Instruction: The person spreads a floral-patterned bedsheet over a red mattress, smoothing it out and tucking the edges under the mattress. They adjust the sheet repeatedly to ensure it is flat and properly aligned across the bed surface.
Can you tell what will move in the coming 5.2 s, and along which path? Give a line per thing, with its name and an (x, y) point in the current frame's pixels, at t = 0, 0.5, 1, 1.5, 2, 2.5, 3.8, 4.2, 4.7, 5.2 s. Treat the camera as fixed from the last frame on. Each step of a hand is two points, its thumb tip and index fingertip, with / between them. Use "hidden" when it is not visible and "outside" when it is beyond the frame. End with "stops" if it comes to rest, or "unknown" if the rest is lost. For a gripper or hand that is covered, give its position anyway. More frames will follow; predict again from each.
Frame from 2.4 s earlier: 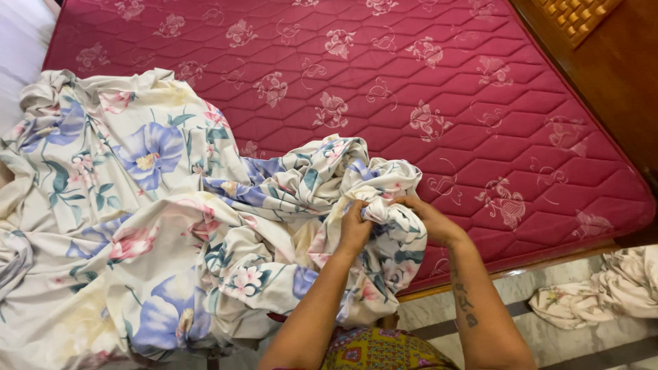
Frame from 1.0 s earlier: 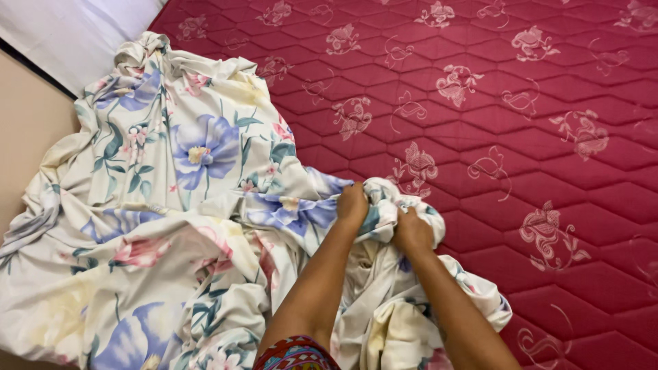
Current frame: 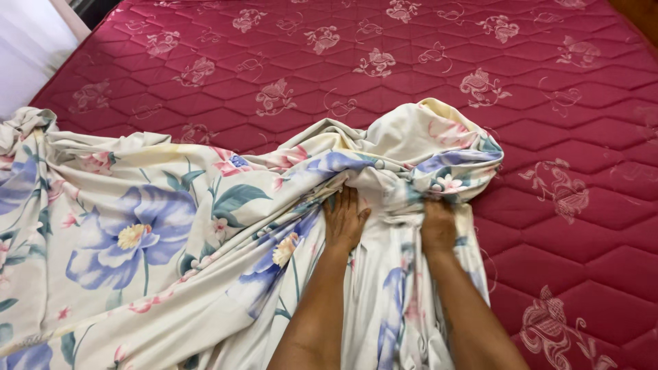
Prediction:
white bedsheet with blue and pink flowers: (252, 252) (294, 224) (312, 232) (305, 219) (293, 214) (335, 213) (327, 207) (333, 187) (312, 186) (263, 254)
left hand: (368, 210)/(352, 186) (383, 178)/(369, 154) (316, 153)/(314, 144) (288, 125)/(251, 98) (346, 155)/(340, 136) (328, 146)/(326, 137) (434, 239)/(437, 209) (438, 218)/(443, 190) (446, 261)/(442, 220) outside/(426, 365)
right hand: (430, 209)/(427, 196) (506, 150)/(507, 132) (392, 163)/(394, 135) (394, 161)/(392, 133) (388, 149)/(389, 124) (446, 167)/(457, 140) (560, 252)/(571, 236) (496, 233)/(504, 210) (466, 255)/(485, 235) outside/(441, 341)

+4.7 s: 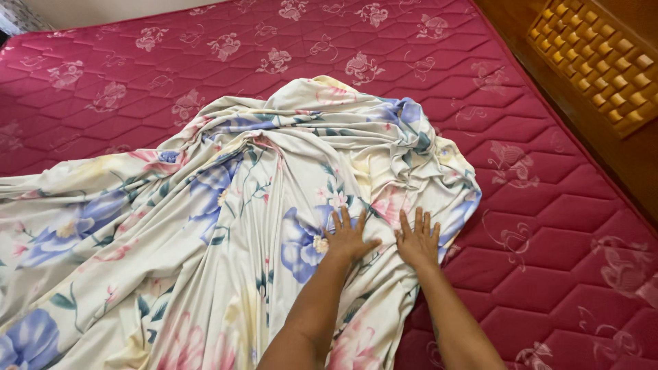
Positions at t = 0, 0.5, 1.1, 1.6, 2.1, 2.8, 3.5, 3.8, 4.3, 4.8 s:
white bedsheet with blue and pink flowers: (242, 231) (215, 318) outside outside outside outside outside (130, 355) outside outside
left hand: (381, 244)/(365, 212) (409, 358)/(405, 343) outside outside outside outside outside outside outside outside
right hand: (396, 233)/(403, 210) (411, 348)/(409, 316) outside outside outside outside outside outside outside outside

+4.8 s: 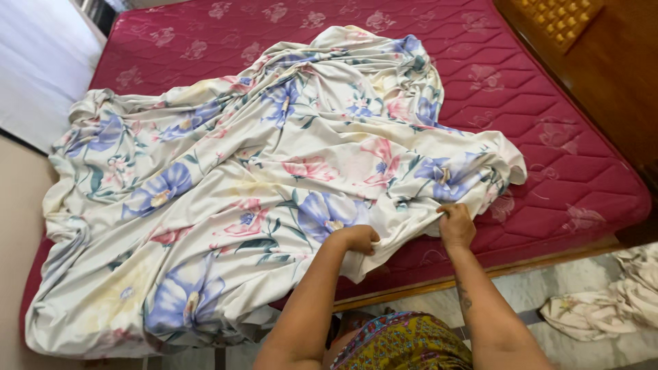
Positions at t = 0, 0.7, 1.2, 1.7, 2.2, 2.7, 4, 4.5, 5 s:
white bedsheet with blue and pink flowers: (262, 180) (284, 164) (290, 148) (286, 149) (297, 148) (330, 162) (313, 189) (289, 205) (304, 200)
left hand: (372, 254)/(372, 244) (417, 249)/(416, 215) (439, 208)/(436, 207) (445, 203)/(453, 180) (475, 215)/(482, 202) (534, 218)/(519, 185) (449, 275)/(448, 260) (451, 278)/(450, 267) (426, 278)/(426, 263)
right hand: (440, 213)/(435, 210) (442, 217)/(447, 215) (451, 215)/(444, 209) (485, 186)/(488, 174) (493, 214)/(494, 200) (549, 204)/(547, 198) (488, 273)/(475, 255) (490, 284)/(485, 279) (545, 267)/(544, 267)

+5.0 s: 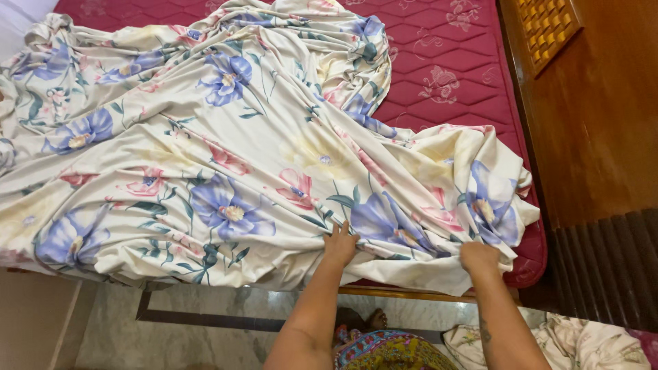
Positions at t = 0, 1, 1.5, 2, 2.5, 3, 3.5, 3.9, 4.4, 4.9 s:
white bedsheet with blue and pink flowers: (247, 159) (249, 180) (255, 175) (251, 178) (248, 192) (217, 203) (223, 179) (211, 175) (247, 147) (303, 121)
left hand: (356, 249)/(360, 235) (282, 268)/(261, 258) (282, 291)/(280, 300) (242, 326)/(222, 335) (324, 251)/(301, 230) (362, 214)/(361, 207) (399, 201)/(389, 177) (383, 184)/(383, 164) (383, 146)/(376, 126) (411, 106)/(401, 85)
right hand: (467, 251)/(468, 251) (297, 265)/(277, 257) (276, 261)/(273, 255) (288, 255)/(276, 247) (346, 207)/(335, 187) (384, 211)/(378, 197) (433, 209)/(432, 198) (398, 170)/(392, 159) (393, 145)/(392, 136) (454, 66)/(453, 45)

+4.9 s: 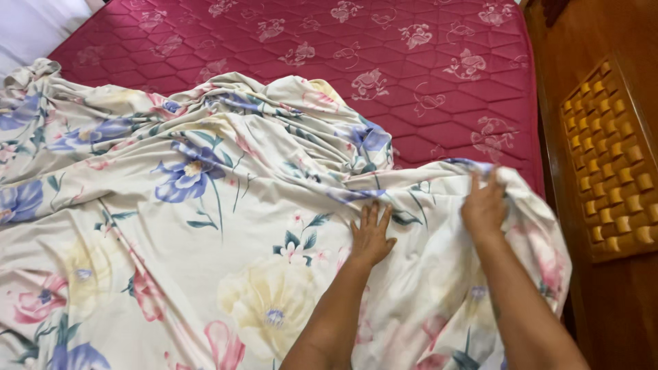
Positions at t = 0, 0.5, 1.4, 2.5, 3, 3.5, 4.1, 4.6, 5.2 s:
white bedsheet with blue and pink flowers: (242, 231) (270, 195) (290, 148) (306, 149) (315, 135) (324, 123) (319, 128) (308, 145) (309, 133)
left hand: (394, 242)/(389, 208) (378, 182)/(373, 171) (380, 143)/(370, 117) (404, 132)/(402, 107) (419, 122)/(415, 94) (429, 127)/(431, 101) (418, 119)/(423, 95) (385, 110)/(390, 107) (412, 108)/(414, 87)
right hand: (471, 200)/(477, 172) (382, 167)/(397, 148) (454, 68)/(466, 39) (444, 115)/(456, 114) (518, 104)/(520, 101) (458, 121)/(467, 101) (484, 103)/(502, 75) (438, 118)/(452, 97) (496, 60)/(500, 55)

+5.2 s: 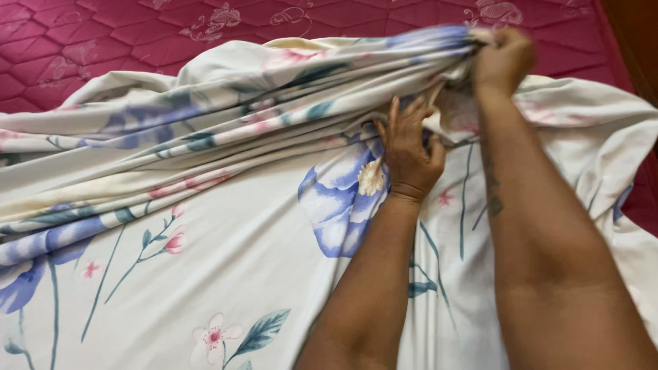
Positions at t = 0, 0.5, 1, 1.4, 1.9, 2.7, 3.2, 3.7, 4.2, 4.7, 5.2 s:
white bedsheet with blue and pink flowers: (293, 216) (299, 219) (316, 219) (300, 223) (291, 261) (311, 335) outside outside outside outside outside
left hand: (434, 140)/(429, 114) (404, 113)/(397, 89) (290, 86)/(263, 69) (421, 213)/(396, 170) (416, 231)/(395, 195) (469, 307)/(446, 270) outside/(548, 356) outside outside outside outside
right hand: (489, 47)/(490, 40) (467, 119)/(480, 101) (443, 130)/(444, 98) (385, 147)/(389, 119) (418, 229)/(418, 196) (487, 310)/(486, 273) (577, 357)/(614, 308) outside outside outside outside

